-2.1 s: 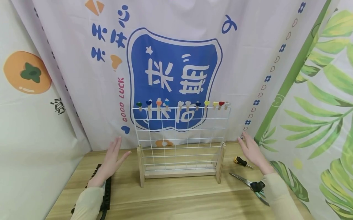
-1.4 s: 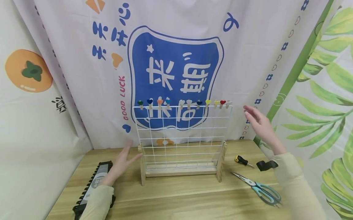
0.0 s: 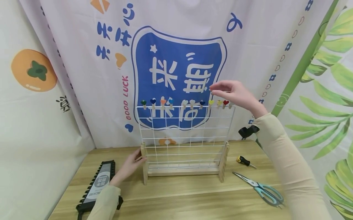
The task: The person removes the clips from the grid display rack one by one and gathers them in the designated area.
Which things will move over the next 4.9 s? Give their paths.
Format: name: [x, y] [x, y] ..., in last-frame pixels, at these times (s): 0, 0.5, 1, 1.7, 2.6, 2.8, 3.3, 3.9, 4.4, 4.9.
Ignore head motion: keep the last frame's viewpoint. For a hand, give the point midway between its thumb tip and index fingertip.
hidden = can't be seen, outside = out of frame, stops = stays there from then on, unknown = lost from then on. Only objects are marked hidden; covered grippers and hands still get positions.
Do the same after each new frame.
green heart clip: [144, 105] [144, 105] [144, 105] [144, 105] [144, 107] [144, 106] [144, 105] [144, 105] [144, 100] [151, 108]
right hand: [207, 91] [189, 91] [170, 93] [150, 97] [139, 104] [139, 103] [139, 102] [139, 101] [140, 96] [146, 104]

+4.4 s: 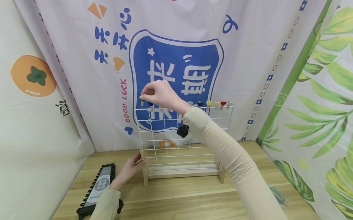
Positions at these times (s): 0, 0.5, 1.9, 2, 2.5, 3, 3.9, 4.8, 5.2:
green heart clip: [142, 102] [149, 110] [166, 174] [166, 178] [168, 190] [164, 200] stops
right hand: [137, 98] [143, 106] [161, 170] [162, 173] [163, 186] [159, 194] [159, 194] [160, 189] [160, 176]

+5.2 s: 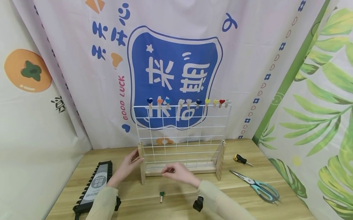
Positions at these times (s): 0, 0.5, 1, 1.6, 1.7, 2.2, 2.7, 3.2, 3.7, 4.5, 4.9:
dark blue heart clip: [150, 103] [150, 103] [150, 103] [150, 103] [150, 103] [150, 104] [150, 104] [151, 102] [151, 100] [159, 131] [166, 153]
right hand: [158, 174] [155, 145] [151, 115] [150, 94] [149, 96] [146, 100] [145, 101] [145, 98] [147, 95] [155, 129] [161, 150]

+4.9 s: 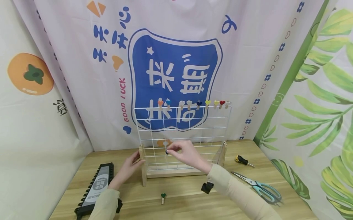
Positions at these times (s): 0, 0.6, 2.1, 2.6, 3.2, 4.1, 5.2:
dark blue heart clip: [167, 154] [172, 181] [171, 198] stops
right hand: [162, 152] [167, 177] [166, 193] [167, 183] [165, 138] [156, 100] [153, 103]

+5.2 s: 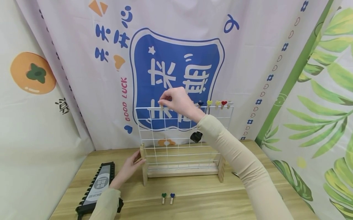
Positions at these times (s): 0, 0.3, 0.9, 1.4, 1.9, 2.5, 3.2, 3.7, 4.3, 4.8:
orange heart clip: [162, 106] [162, 106] [161, 105] [165, 138] [171, 161] [177, 187] [179, 198] stops
right hand: [155, 103] [154, 102] [156, 103] [160, 134] [165, 158] [171, 182] [173, 194] [174, 195] [176, 172] [175, 129]

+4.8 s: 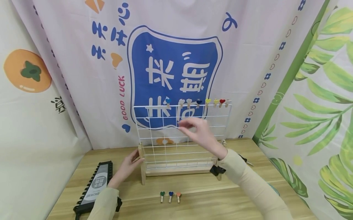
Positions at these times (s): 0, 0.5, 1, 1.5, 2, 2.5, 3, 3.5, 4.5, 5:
light blue heart clip: [168, 103] [168, 103] [168, 103] [168, 104] [168, 104] [171, 103] [177, 130] [181, 162] [185, 195] [186, 196]
right hand: [174, 127] [169, 98] [164, 99] [162, 101] [163, 100] [168, 99] [173, 127] [176, 158] [180, 189] [179, 191]

